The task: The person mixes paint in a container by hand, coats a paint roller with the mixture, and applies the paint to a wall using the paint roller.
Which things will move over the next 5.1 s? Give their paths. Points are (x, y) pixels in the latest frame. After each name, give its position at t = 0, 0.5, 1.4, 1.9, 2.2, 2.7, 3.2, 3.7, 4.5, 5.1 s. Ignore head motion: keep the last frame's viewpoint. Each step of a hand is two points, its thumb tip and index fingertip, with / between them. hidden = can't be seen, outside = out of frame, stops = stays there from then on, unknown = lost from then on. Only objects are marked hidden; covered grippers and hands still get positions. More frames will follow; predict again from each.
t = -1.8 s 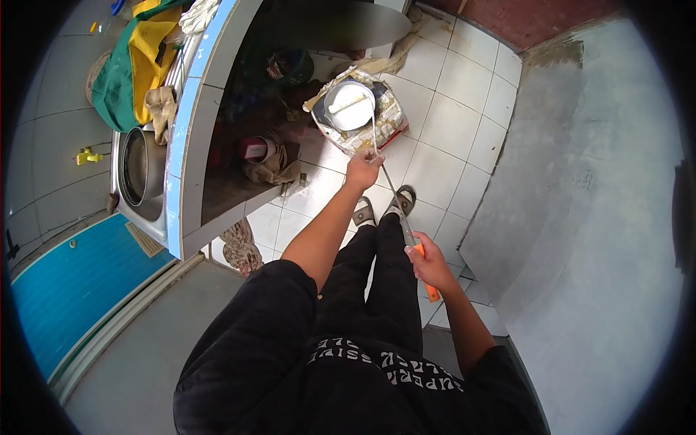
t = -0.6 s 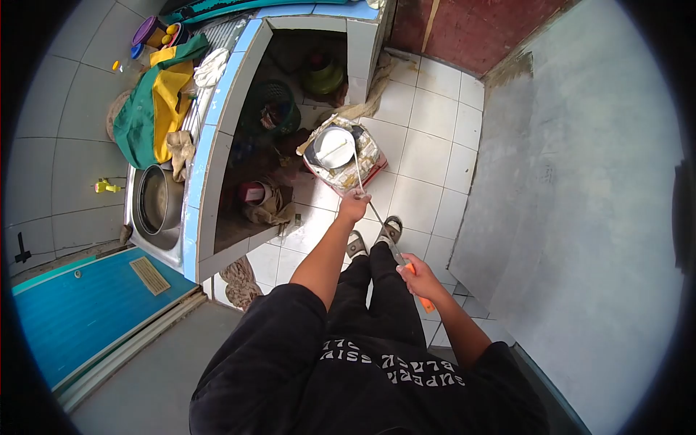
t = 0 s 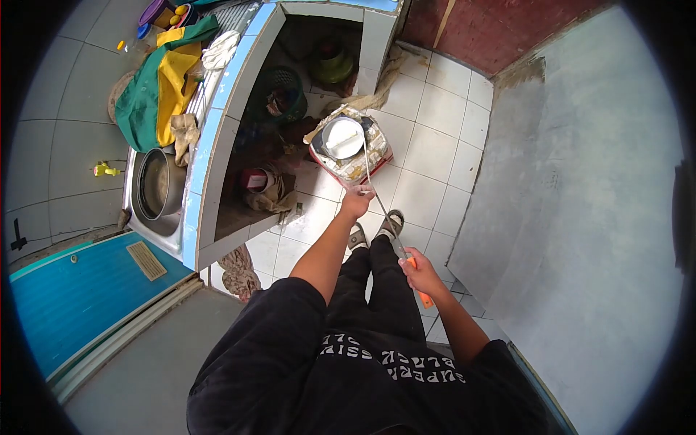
paint roller with orange handle: (382, 208) (381, 205) (381, 202) (383, 201) (396, 200) (563, 166) hidden hidden hidden hidden
left hand: (374, 193)/(370, 191) (379, 193)/(375, 192) (377, 193)/(370, 191) (377, 191)/(373, 189) (390, 188)/(385, 184) (572, 163)/(565, 150) unknown
right hand: (400, 263)/(401, 251) (400, 258)/(402, 248) (401, 255)/(403, 245) (403, 254)/(404, 244) (418, 266)/(418, 252) (522, 263)/(527, 235) (669, 263)/(675, 250) unknown

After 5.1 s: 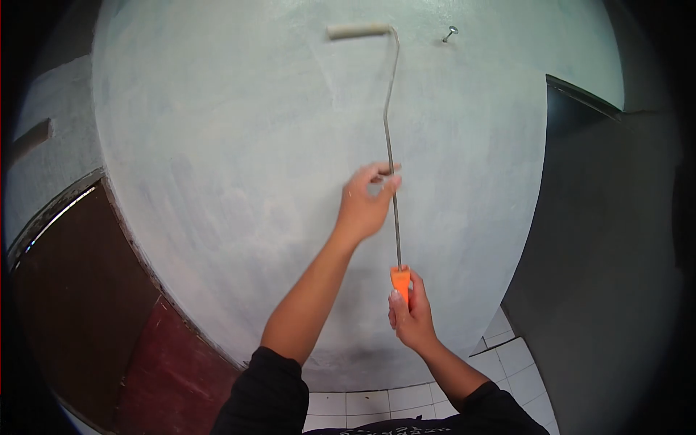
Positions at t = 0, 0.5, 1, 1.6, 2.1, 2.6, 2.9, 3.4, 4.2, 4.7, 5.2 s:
paint roller with orange handle: (391, 169) (405, 245) (394, 140) (402, 262) (372, 104) outside (391, 147) (388, 115) outside (354, 69) outside
left hand: (397, 179)/(394, 167) (413, 281)/(412, 270) (361, 239)/(363, 228) (304, 250)/(312, 236) (287, 243)/(295, 228) (279, 234)/(286, 219) (305, 255)/(313, 241) (318, 274)/(326, 261) (293, 267)/(300, 255) (309, 288)/(316, 276) (303, 288)/(310, 276)
right hand: (393, 293)/(400, 269) (408, 353)/(413, 337) (392, 262)/(396, 245) (376, 359)/(384, 347) (372, 207)/(388, 203) (351, 20)/(381, 44) (387, 267)/(400, 256) (398, 252)/(424, 226) outside (376, 196)/(415, 166) outside

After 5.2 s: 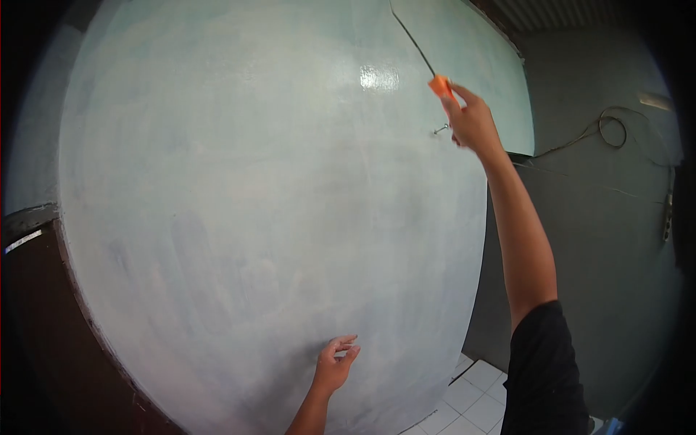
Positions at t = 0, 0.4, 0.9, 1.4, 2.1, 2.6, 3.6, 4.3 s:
paint roller with orange handle: (419, 49) (408, 20) (419, 185) (415, 335) (429, 174) (396, 24) (409, 186) outside
left hand: (357, 347)/(354, 336) (353, 351)/(350, 342) (387, 362)/(386, 354) (389, 375)/(387, 368) (369, 356)/(365, 348) (319, 259)/(312, 238) (254, 86)/(244, 58) (235, 75)/(218, 57)
right hand: (445, 99)/(448, 87) (426, 55)/(427, 40) (441, 289)/(452, 255) (439, 417)/(446, 398) (458, 276)/(465, 242) (423, 79)/(427, 57) (435, 300)/(447, 266) (423, 28)/(416, 14)

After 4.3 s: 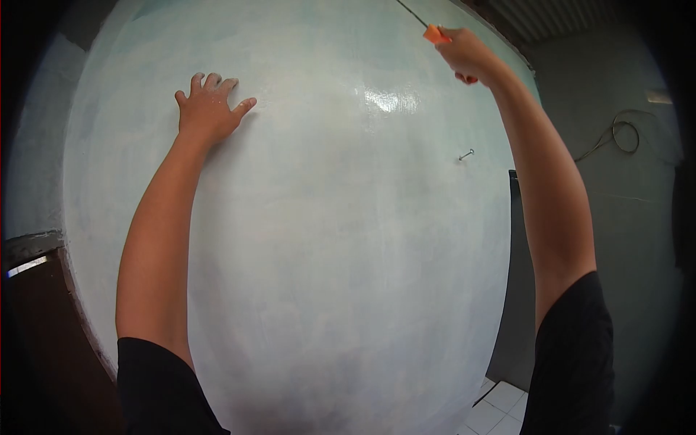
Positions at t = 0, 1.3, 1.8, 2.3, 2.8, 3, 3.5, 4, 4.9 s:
paint roller with orange handle: (414, 15) (462, 273) (451, 387) (463, 324) (455, 408) (456, 416) (460, 335) (448, 402) (439, 423)
left hand: (247, 102)/(227, 82) (247, 105)/(233, 80) (258, 108)/(251, 76) (434, 348)/(423, 332) (457, 404)/(452, 399) (457, 414)/(452, 408) (462, 337)/(453, 325) (453, 405)/(444, 396) (442, 426)/(433, 417)
right hand: (449, 47)/(439, 31) (486, 374)/(496, 351) outside (479, 416)/(489, 394) outside outside (482, 422)/(491, 400) outside outside

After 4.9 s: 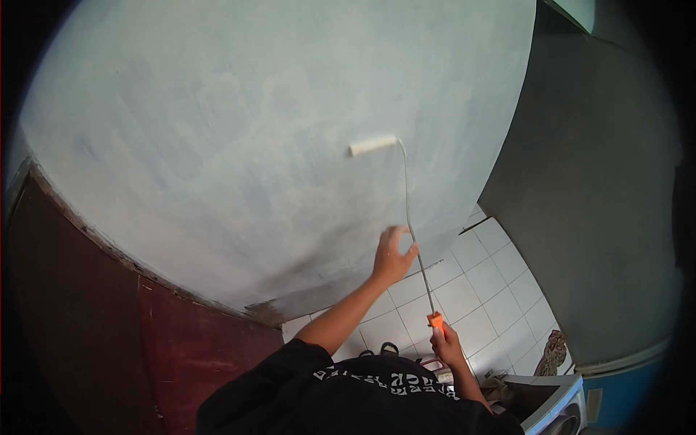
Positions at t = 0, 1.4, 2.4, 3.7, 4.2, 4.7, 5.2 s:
paint roller with orange handle: (414, 240) outside hidden hidden hidden (478, 44) (489, 18)
left hand: (415, 245)/(407, 230) outside unknown
right hand: (434, 328)/(427, 326) (547, 62)/(525, 83) unknown

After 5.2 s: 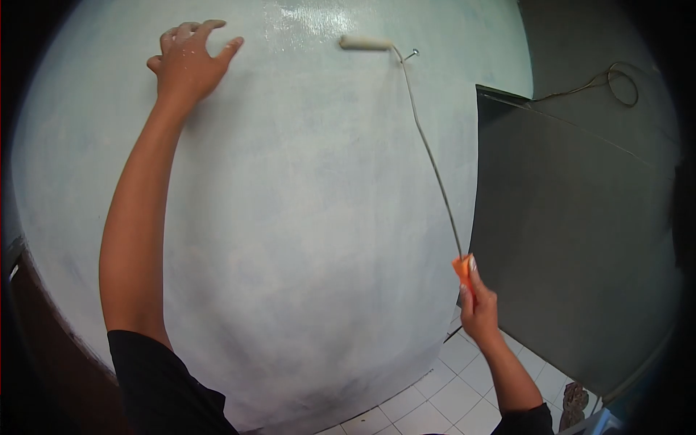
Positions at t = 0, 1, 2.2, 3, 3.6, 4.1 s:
paint roller with orange handle: (432, 161) (428, 281) (432, 366) (438, 303) (474, 189) (443, 314)
left hand: (229, 45)/(213, 24) (434, 292)/(422, 284) (436, 371)/(431, 356) (450, 314)/(443, 294) (472, 172)/(456, 153) (453, 323)/(445, 305)
right hand: (464, 287)/(471, 260) (448, 373)/(457, 355) (465, 424)/(468, 409) (468, 382)/(472, 366) (499, 296)/(506, 265) (471, 391)/(477, 371)

